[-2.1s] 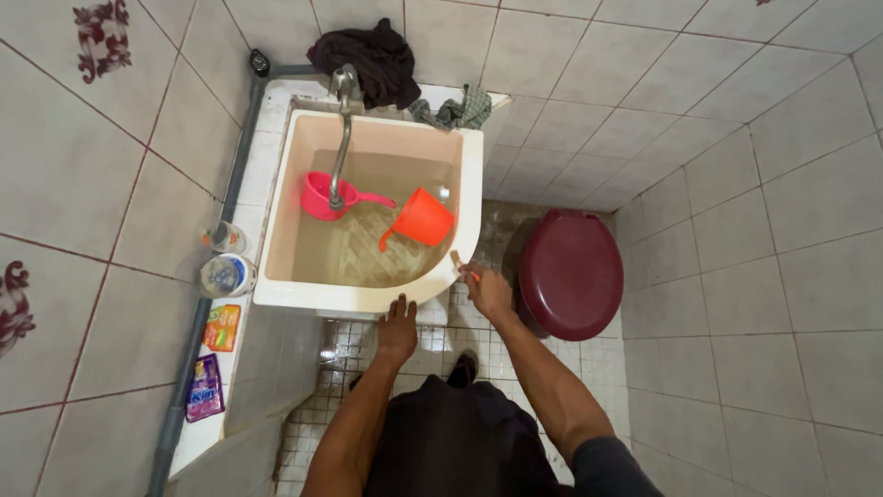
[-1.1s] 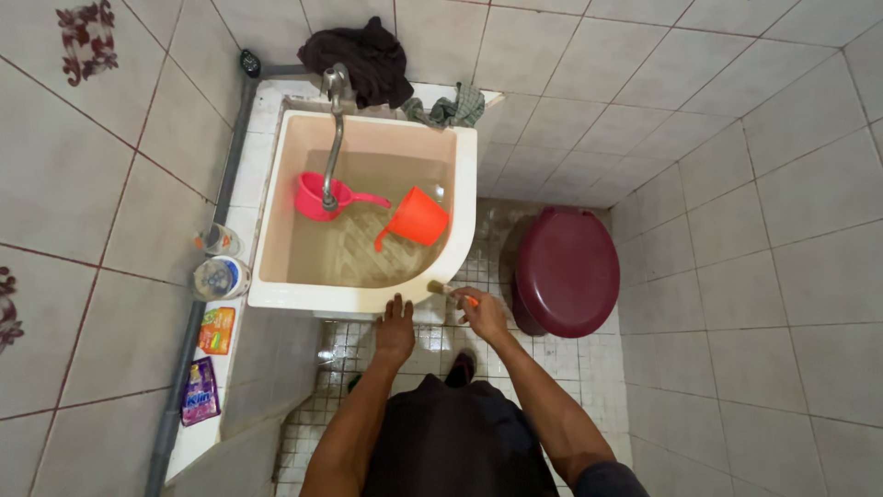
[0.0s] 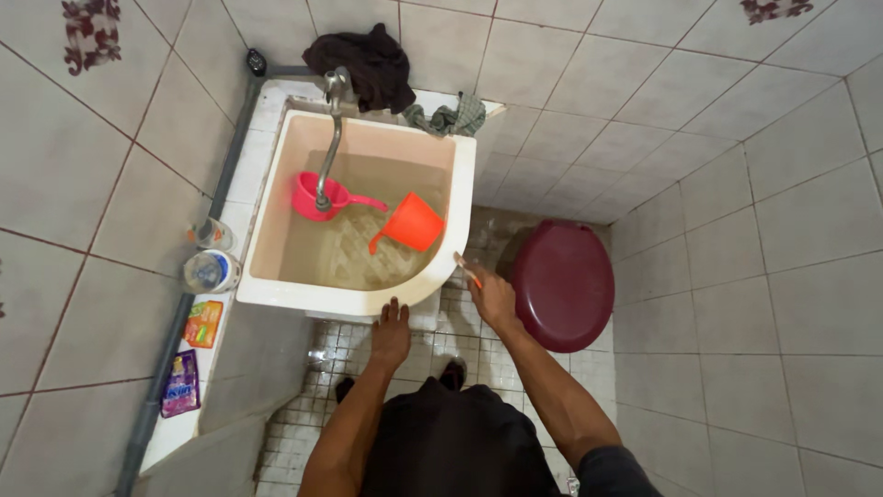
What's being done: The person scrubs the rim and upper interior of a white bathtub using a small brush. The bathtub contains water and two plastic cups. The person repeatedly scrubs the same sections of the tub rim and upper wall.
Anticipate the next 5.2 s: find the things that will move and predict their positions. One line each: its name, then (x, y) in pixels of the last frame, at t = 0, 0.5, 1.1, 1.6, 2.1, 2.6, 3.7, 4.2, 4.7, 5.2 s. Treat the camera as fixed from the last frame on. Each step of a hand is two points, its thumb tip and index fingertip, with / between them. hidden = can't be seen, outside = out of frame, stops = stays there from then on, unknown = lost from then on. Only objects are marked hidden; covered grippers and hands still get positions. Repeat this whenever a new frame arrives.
small orange-handled brush: (468, 271) (461, 282) (466, 270) (470, 252) (469, 229) (457, 252) (469, 231) (472, 218) (470, 220) (470, 236)
left hand: (405, 330)/(403, 304) (406, 327)/(404, 301) (410, 313)/(407, 294) (418, 309)/(422, 289) (415, 306)/(420, 287) (412, 308)/(420, 287) (436, 284)/(441, 266) (437, 281)/(440, 271) (435, 274)/(440, 263) (433, 269)/(440, 253)
right hand: (469, 279)/(468, 266) (464, 288)/(467, 277) (477, 273)/(476, 264) (479, 258)/(479, 249) (472, 238)/(475, 229) (463, 262)/(461, 254) (480, 236)/(480, 230) (479, 223)/(483, 220) (475, 225)/(473, 217) (478, 239)/(478, 238)

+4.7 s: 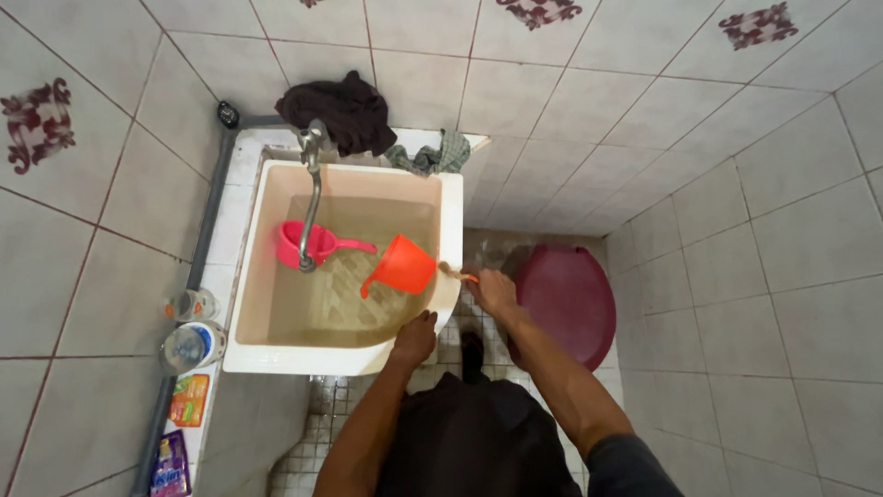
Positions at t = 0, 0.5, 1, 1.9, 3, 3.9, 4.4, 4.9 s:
small orange-handled brush: (459, 275) (461, 292) (472, 279) (477, 247) (472, 246) (468, 220) (473, 198) (473, 176)
left hand: (428, 330)/(433, 317) (426, 324)/(432, 306) (438, 322)/(444, 304) (450, 303)/(451, 284) (453, 297)/(451, 278) (454, 282)/(453, 261) (458, 265)/(457, 243) (462, 251)/(460, 228)
right hand: (466, 281)/(463, 271) (470, 295)/(470, 292) (482, 282)/(480, 275) (488, 250)/(487, 239) (479, 252)/(475, 242) (476, 222)/(478, 219) (481, 202)/(484, 202) (480, 182)/(479, 174)

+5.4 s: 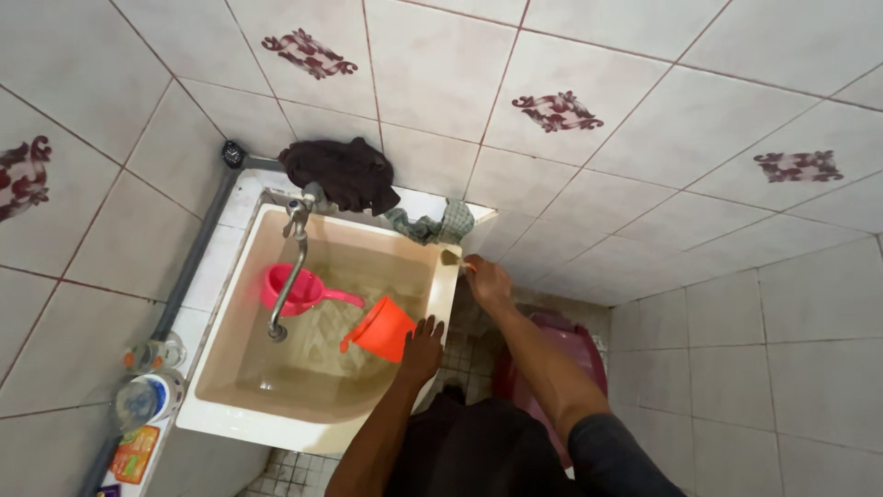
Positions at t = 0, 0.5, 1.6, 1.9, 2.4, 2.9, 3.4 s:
small orange-handled brush: (459, 262) (461, 252) (466, 293) (463, 305) (460, 326) (457, 345) (444, 375)
left hand: (439, 347)/(440, 321) (440, 347)/(439, 319) (441, 361)/(439, 336) (443, 367)/(437, 340) (437, 378)/(434, 350) (427, 393)/(424, 365) (405, 429)/(407, 398)
right hand: (466, 268)/(467, 258) (470, 261)/(469, 249) (469, 300)/(471, 290) (465, 313)/(467, 302) (465, 335)/(466, 323) (460, 356)/(463, 342) (448, 387)/(451, 374)

